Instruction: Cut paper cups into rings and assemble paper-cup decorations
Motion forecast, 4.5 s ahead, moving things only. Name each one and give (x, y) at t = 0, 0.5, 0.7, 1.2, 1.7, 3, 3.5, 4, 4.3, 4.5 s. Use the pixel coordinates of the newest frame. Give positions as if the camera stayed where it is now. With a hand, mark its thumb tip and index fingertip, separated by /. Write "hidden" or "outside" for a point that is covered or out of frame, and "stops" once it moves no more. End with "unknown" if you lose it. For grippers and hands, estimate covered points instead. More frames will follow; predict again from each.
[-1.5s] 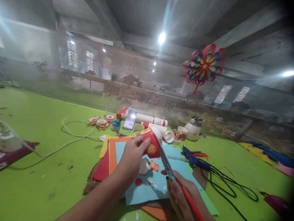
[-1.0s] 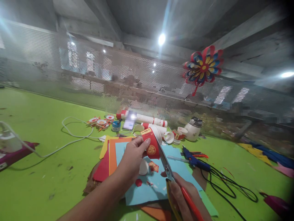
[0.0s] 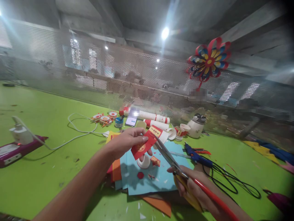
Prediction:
large scissors with red and yellow handles: (179, 173) (177, 175) (177, 175) (175, 175) (175, 175) (175, 176) (176, 171) (176, 167) (172, 162) (171, 159)
red paper-cup piece: (145, 143) (145, 142) (144, 143) (145, 143) (145, 144) (146, 149) (147, 150) (144, 138) (144, 133) (146, 131)
curled white and red paper-cup strip: (161, 134) (163, 135) (163, 135) (164, 136) (164, 137) (159, 141) (156, 146) (153, 150) stops
left hand: (152, 138)/(151, 141) (150, 139)/(151, 144) (150, 139)/(153, 146) (151, 139)/(154, 145) (151, 140)/(152, 147) (153, 144)/(157, 150) (155, 146)/(154, 152) (146, 133)/(147, 133) (144, 132)/(139, 130) (145, 132)/(140, 128)
right hand: (186, 179)/(168, 172) (180, 177)/(164, 173) (179, 176)/(164, 174) (176, 177)/(163, 173) (174, 179)/(164, 174) (174, 180)/(164, 174) (173, 173)/(166, 171) (173, 166)/(167, 164) (170, 160)/(167, 170) (168, 159)/(162, 164)

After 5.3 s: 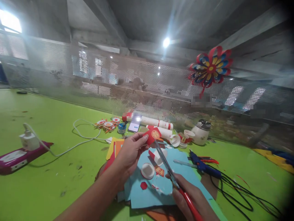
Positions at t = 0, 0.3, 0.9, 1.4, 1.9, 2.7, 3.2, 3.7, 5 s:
red paper-cup piece: (154, 135) (157, 140) (158, 143) (158, 144) (158, 143) (158, 144) (159, 145) (158, 145) (153, 148)
left hand: (150, 135)/(149, 136) (156, 139)/(154, 140) (157, 142)/(156, 144) (157, 142)/(156, 145) (157, 143)/(156, 145) (159, 143)/(157, 145) (159, 143)/(157, 145) (158, 143)/(157, 145) (154, 146)/(153, 146)
right hand: (171, 188)/(168, 174) (174, 187)/(167, 176) (175, 188)/(165, 177) (175, 189)/(166, 178) (174, 188)/(166, 178) (174, 187)/(164, 182) (173, 186)/(164, 181) (172, 186)/(164, 183) (172, 178)/(167, 179)

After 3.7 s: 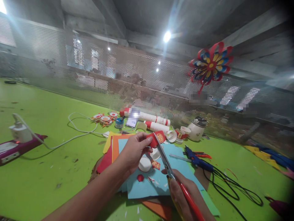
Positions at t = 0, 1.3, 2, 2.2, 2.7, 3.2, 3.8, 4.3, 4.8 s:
large scissors with red and yellow handles: (172, 176) (172, 170) (179, 169) (179, 170) (179, 176) (178, 177) stops
red paper-cup piece: (156, 139) (150, 143) (154, 146) stops
left hand: (156, 138)/(155, 139) (152, 140)/(151, 141) (159, 145)/(155, 141) (160, 144)/(155, 146) (159, 145)/(158, 147) stops
right hand: (168, 178)/(160, 176) (169, 171)/(163, 172) (176, 170)/(169, 170) (175, 172)/(169, 170) (174, 182)/(166, 166) (171, 182)/(165, 167) (169, 182)/(166, 170) stops

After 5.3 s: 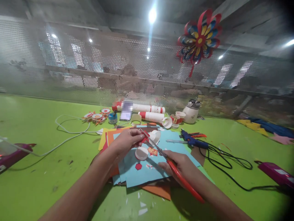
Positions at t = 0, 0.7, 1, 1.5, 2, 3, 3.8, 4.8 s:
large scissors with red and yellow handles: (167, 159) (167, 157) (168, 159) (178, 146) (185, 158) (178, 155) (200, 180) (200, 180)
red paper-cup piece: (144, 138) (134, 135) (135, 132) (157, 143) (166, 159) (120, 127) (131, 131) (144, 144)
small red paper hexagon: (138, 166) (138, 166) (138, 166) (138, 166) (138, 166) (138, 166) (138, 166) (145, 144)
left hand: (147, 136)/(145, 140) (137, 134)/(135, 136) (136, 128)/(136, 129) (158, 142)/(157, 142) (165, 149)/(170, 161) (122, 125)/(121, 125) (132, 130)/(133, 130) (146, 144)/(148, 145)
right hand: (159, 163)/(161, 163) (160, 158)/(163, 163) (161, 160)/(164, 163) (171, 150)/(168, 141) (171, 157)/(167, 145) (177, 153)/(177, 147) (140, 168)/(143, 167) (148, 147)/(145, 143)

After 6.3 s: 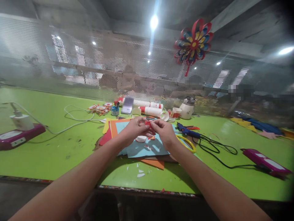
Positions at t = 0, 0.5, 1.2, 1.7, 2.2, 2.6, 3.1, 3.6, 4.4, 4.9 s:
large scissors with red and yellow handles: (183, 141) (183, 141) (183, 141) (183, 141) (183, 141) (183, 141) (172, 137) (183, 128) hidden hidden
red paper-cup piece: (148, 124) (149, 125) (149, 123) (148, 123) (144, 120) (144, 118) (144, 117) (142, 113) stops
small red paper hexagon: (148, 124) (149, 125) (149, 123) (148, 123) (144, 120) (144, 118) (144, 117) (142, 113) stops
left hand: (153, 126)/(150, 124) (151, 126)/(149, 124) (148, 119)/(149, 123) (152, 124)/(149, 126) (148, 121)/(143, 121) (147, 118)/(142, 120) (148, 117)/(144, 119) (144, 113)/(141, 116) stops
right hand: (150, 122)/(151, 125) (154, 119)/(154, 126) (151, 123)/(153, 125) (150, 123)/(151, 125) (159, 119)/(159, 123) (180, 144)/(175, 136) (178, 145)/(172, 132) (181, 137)/(178, 127) (157, 137)/(157, 136) (154, 138)/(153, 136)

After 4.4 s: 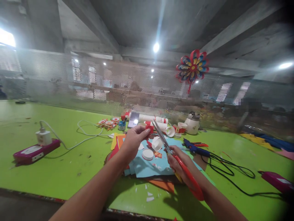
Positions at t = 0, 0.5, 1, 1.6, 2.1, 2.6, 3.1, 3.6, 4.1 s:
large scissors with red and yellow handles: (171, 153) (167, 156) (166, 157) (166, 159) (180, 162) (209, 188) (204, 187) (205, 185) (205, 193)
red paper-cup piece: (150, 130) (150, 130) (150, 130) (151, 131) (152, 139) (159, 162) (159, 164) (160, 165) (161, 153)
small red paper hexagon: (150, 130) (150, 130) (150, 130) (151, 131) (152, 139) (159, 162) (159, 164) (160, 165) (161, 153)
left hand: (152, 130)/(150, 132) (152, 130)/(150, 132) (153, 131)/(150, 133) (153, 131)/(151, 133) (154, 139)/(151, 141) (159, 163)/(159, 164) (160, 165)/(160, 166) (160, 167)/(160, 167) (162, 155)/(160, 157)
right hand: (166, 156)/(165, 154) (163, 157)/(161, 155) (162, 158)/(161, 155) (162, 159)/(162, 158) (182, 162)/(176, 160) (217, 200)/(197, 177) (214, 193)/(199, 170) (214, 195)/(195, 174) (207, 196)/(195, 183)

